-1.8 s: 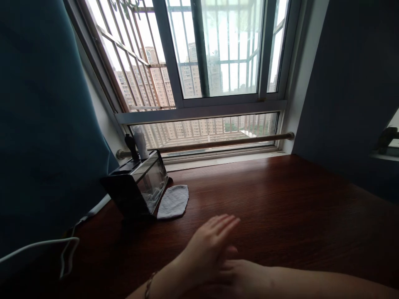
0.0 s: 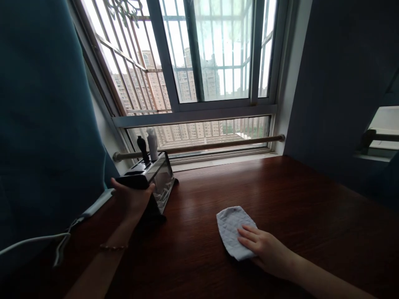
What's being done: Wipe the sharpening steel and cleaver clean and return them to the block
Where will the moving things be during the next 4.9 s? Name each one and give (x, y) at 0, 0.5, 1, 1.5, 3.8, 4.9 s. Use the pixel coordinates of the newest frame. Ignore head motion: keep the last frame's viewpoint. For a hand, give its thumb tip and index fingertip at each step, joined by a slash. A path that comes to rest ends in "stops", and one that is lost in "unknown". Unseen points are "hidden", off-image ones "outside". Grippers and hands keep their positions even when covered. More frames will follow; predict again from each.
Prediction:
grey and black cleaning cloth: (236, 232) (257, 206) (244, 167) (225, 164) hidden (236, 169)
black knife block: (150, 188) (206, 179) (213, 181) (202, 171) stops
black-handled sharpening steel: (145, 152) (203, 144) (209, 143) (208, 142) (204, 159) (235, 151)
left hand: (157, 184)/(111, 180) (213, 175)/(182, 168) (215, 171)/(190, 164) (209, 142)/(206, 141) (171, 160)/(172, 161) (220, 174)/(219, 176)
right hand: (254, 258)/(237, 240) (266, 204)/(262, 203) (248, 159)/(245, 158) (226, 155)/(222, 153) unknown

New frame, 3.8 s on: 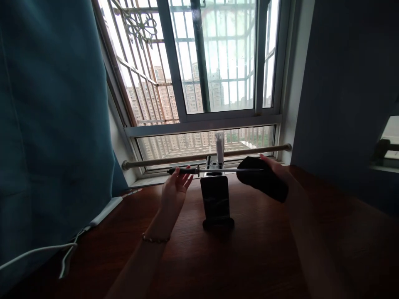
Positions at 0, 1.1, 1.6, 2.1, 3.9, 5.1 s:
grey and black cleaning cloth: hidden (243, 179) (245, 169) (238, 172) (285, 158) (246, 169)
black-handled sharpening steel: (212, 170) (243, 162) (237, 166) (242, 173) (226, 172) (236, 174)
left hand: (179, 171)/(180, 172) (228, 185)/(227, 188) (227, 188)/(229, 196) (236, 197)/(233, 200) (206, 191)/(202, 201) (225, 193)/(224, 203)

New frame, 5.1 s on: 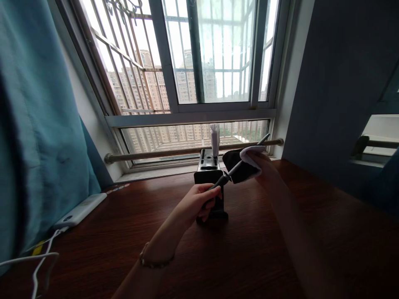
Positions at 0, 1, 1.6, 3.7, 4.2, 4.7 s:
grey and black cleaning cloth: (244, 164) (263, 155) (230, 186) hidden (236, 163) (225, 174)
black-handled sharpening steel: (235, 169) (229, 165) (227, 168) (224, 155) (235, 167) (230, 165)
left hand: (222, 188)/(220, 199) (211, 184)/(216, 194) (216, 184)/(219, 194) (214, 180)/(214, 193) (215, 190)/(211, 194) (214, 184)/(214, 195)
right hand: (247, 152)/(246, 152) (261, 152)/(259, 150) (229, 181)/(229, 185) unknown

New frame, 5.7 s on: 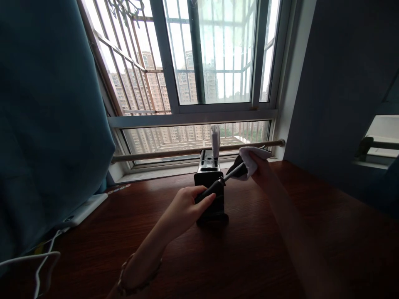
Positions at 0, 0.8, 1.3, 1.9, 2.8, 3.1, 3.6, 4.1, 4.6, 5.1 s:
grey and black cleaning cloth: (248, 163) (265, 154) (244, 163) (239, 168) (262, 156) (263, 157) (265, 156) (265, 154) (233, 170) (228, 176)
left hand: (217, 194)/(209, 207) (211, 193)/(205, 208) (209, 189)/(207, 202) (207, 194)/(201, 199) (210, 196)/(202, 204) (210, 197)/(202, 204) (210, 199)/(202, 206) (209, 188)/(206, 202) (213, 184)/(212, 198) (209, 192)/(204, 195)
right hand: (250, 153)/(247, 151) (271, 143)/(266, 148) (245, 155)/(242, 152) (238, 160)/(234, 159) (263, 147)/(264, 150) (265, 148)/(265, 152) (267, 149)/(266, 152) (269, 147)/(268, 145) (233, 163)/(231, 161) (225, 175)/(225, 173)

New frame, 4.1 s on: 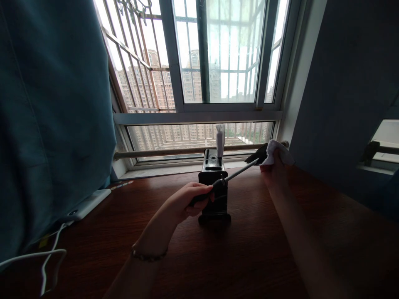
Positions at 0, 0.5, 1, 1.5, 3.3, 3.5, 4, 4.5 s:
grey and black cleaning cloth: (271, 154) (238, 170) (234, 176) (239, 179) (261, 161) (266, 158) stops
black-handled sharpening steel: (234, 174) (234, 170) (237, 168) (240, 173) hidden (232, 166) (228, 165) (222, 164)
left hand: (215, 187)/(212, 201) (219, 183)/(217, 197) (214, 191)/(209, 194) (223, 191)/(219, 206) unknown
right hand: (275, 148)/(274, 146) (239, 163)/(236, 161) (230, 174)/(230, 173) (235, 181)/(234, 177) (264, 150)/(262, 148) (270, 148)/(269, 146) stops

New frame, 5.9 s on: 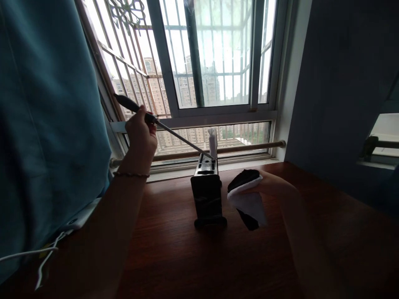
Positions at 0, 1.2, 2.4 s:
grey and black cleaning cloth: (246, 197) (270, 203) (242, 190)
black-handled sharpening steel: (166, 128) (194, 124) (210, 150)
left hand: (145, 108)/(146, 112) (193, 103)/(194, 110) (217, 170)/(219, 168)
right hand: (238, 193)/(236, 188) (265, 192)/(279, 192) (241, 188)/(234, 179)

